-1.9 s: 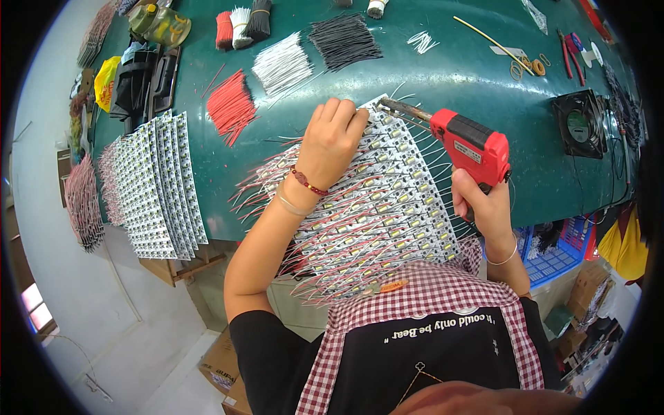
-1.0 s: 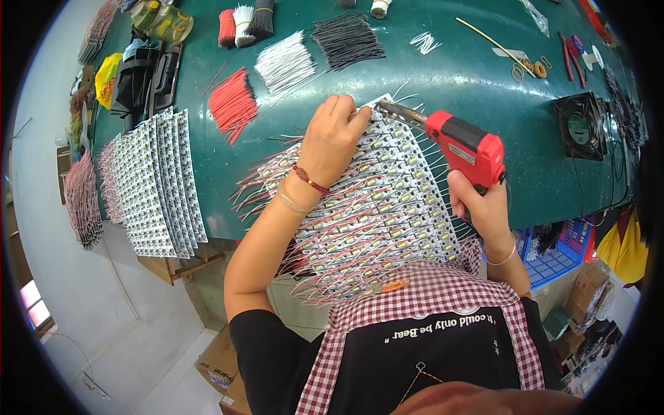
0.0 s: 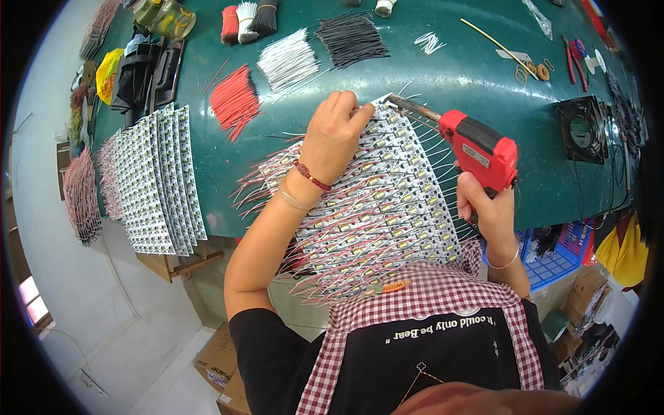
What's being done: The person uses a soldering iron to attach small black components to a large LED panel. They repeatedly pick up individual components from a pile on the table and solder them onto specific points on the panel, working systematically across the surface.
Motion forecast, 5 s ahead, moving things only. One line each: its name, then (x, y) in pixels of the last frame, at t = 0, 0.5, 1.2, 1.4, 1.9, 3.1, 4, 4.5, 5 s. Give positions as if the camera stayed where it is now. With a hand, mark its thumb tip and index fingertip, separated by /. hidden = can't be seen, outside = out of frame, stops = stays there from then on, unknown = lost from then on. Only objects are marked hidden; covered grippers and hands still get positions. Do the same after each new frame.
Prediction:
red soldering gun: (474, 145) (468, 149) (487, 148) (529, 152) (602, 178) (472, 168) (484, 168) (471, 166) (471, 168)
left hand: (354, 118)/(370, 110) (353, 120)/(370, 110) (350, 120)/(363, 113) (318, 125)/(333, 113) (365, 135)/(368, 131) (363, 137)/(377, 127) stops
right hand: (460, 175)/(460, 177) (451, 178)/(454, 180) (471, 176)/(468, 178) (513, 173)/(506, 163) (601, 182)/(595, 179) (455, 195)/(459, 193) (469, 193)/(468, 187) (455, 193)/(460, 197) (455, 197)/(460, 190)

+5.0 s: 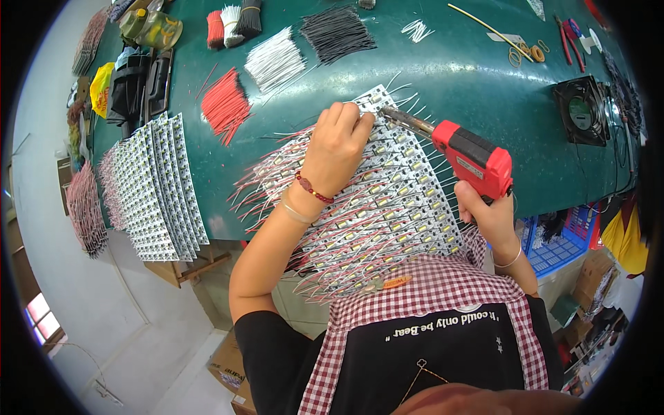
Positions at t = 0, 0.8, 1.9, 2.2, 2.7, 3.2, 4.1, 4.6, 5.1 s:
red soldering gun: (469, 155) (492, 165) (475, 178) (477, 178) (483, 178) (490, 188) (486, 193) stops
left hand: (357, 130)/(370, 119) (363, 134)/(376, 121) (367, 141)/(380, 132) (367, 143)/(379, 132) (369, 144)/(380, 133) (376, 157)/(386, 144) (376, 160)/(391, 146) (372, 158)/(386, 142) (370, 152)/(386, 141)
right hand: (453, 187)/(459, 178) (475, 194)/(471, 182) (453, 209)/(459, 194) (455, 209)/(461, 190) (468, 203)/(462, 188) (473, 214)/(468, 197) (469, 218)/(466, 209) stops

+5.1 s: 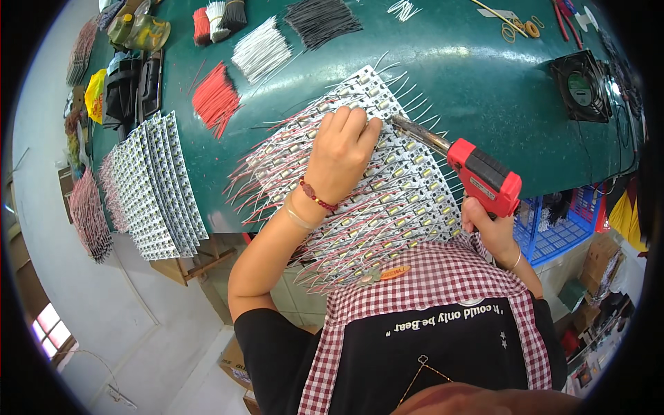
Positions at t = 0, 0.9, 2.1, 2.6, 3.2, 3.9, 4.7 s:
red soldering gun: (481, 173) (484, 173) (503, 178) (491, 189) (490, 190) (493, 191) (481, 189)
left hand: (362, 135)/(378, 123) (362, 130)/(377, 121) (370, 141)/(381, 128) (374, 151)/(388, 139) (377, 157)/(389, 140) stops
right hand: (466, 200)/(463, 194) (467, 201)/(462, 185) (484, 205)/(478, 183) (473, 216)/(468, 199) (472, 216)/(467, 203) (473, 217)/(469, 197) (459, 221)/(462, 205)

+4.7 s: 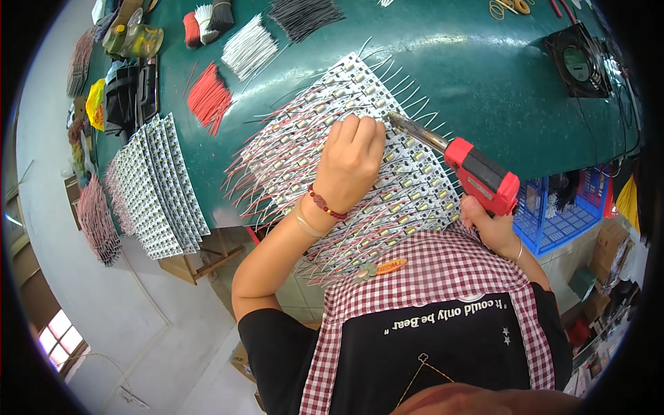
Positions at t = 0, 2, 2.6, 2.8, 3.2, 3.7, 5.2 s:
red soldering gun: (479, 172) (482, 191) (496, 190) (498, 194) (494, 204) (485, 205) (490, 218)
left hand: (373, 144)/(377, 129) (379, 154)/(385, 139) (379, 153)/(382, 143) (368, 155)/(377, 143) (380, 164)/(395, 150) (383, 165)/(397, 150) (393, 173)/(404, 161)
right hand: (459, 206)/(461, 190) (461, 221)/(460, 206) (478, 215)/(472, 188) (479, 221)/(473, 192) (474, 231)/(470, 211) (464, 232)/(465, 221) (470, 242)/(472, 235)

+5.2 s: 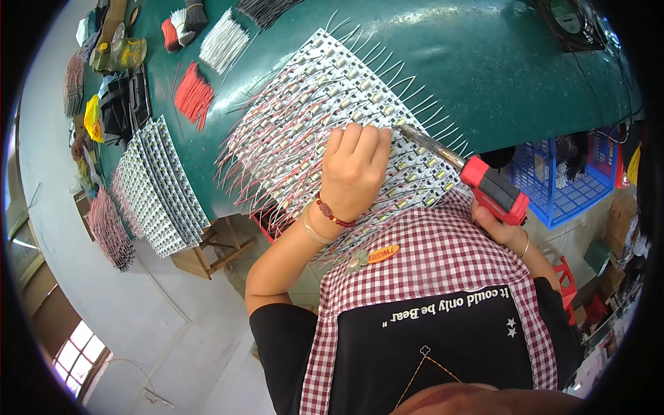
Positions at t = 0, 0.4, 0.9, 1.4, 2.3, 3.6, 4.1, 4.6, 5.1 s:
red soldering gun: (491, 187) (496, 188) (499, 188) (503, 193) (499, 199) (505, 201) (502, 204) (495, 203) (504, 202)
left hand: (378, 145)/(387, 132) (381, 144)/(387, 132) (380, 145)/(387, 133) (378, 154)/(391, 140) (387, 160)/(393, 144) (363, 155)/(374, 145) (393, 165)/(403, 156) (393, 158)/(399, 153) (383, 168)/(389, 155)
right hand: (472, 213)/(473, 205) (474, 216)/(474, 206) (475, 215)/(474, 206) (478, 218)/(476, 209) (477, 223)/(476, 215) (480, 226)/(479, 219) stops

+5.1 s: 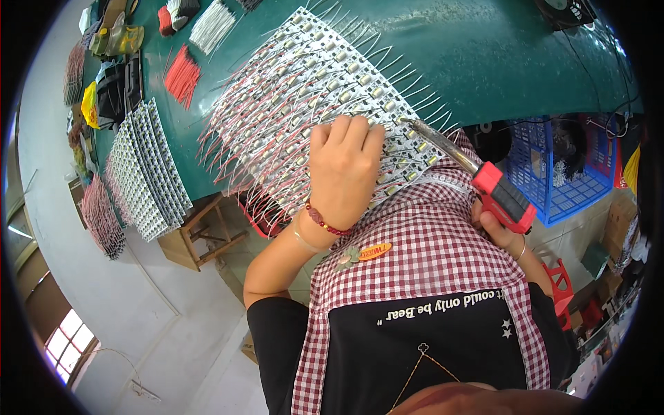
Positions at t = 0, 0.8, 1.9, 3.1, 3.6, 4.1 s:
red soldering gun: (501, 193) (499, 201) (505, 204) (510, 204) (536, 142) (553, 106)
left hand: (369, 146)/(375, 132) (380, 151)/(394, 139) (392, 161)/(405, 150) (394, 160)/(403, 149) (371, 164)/(380, 151) (236, 31)/(231, 32)
right hand: (475, 220)/(474, 211) (474, 224)/(477, 218) (480, 228)/(481, 222) (486, 227)/(483, 215) (531, 169)/(507, 139) (550, 128)/(523, 102)

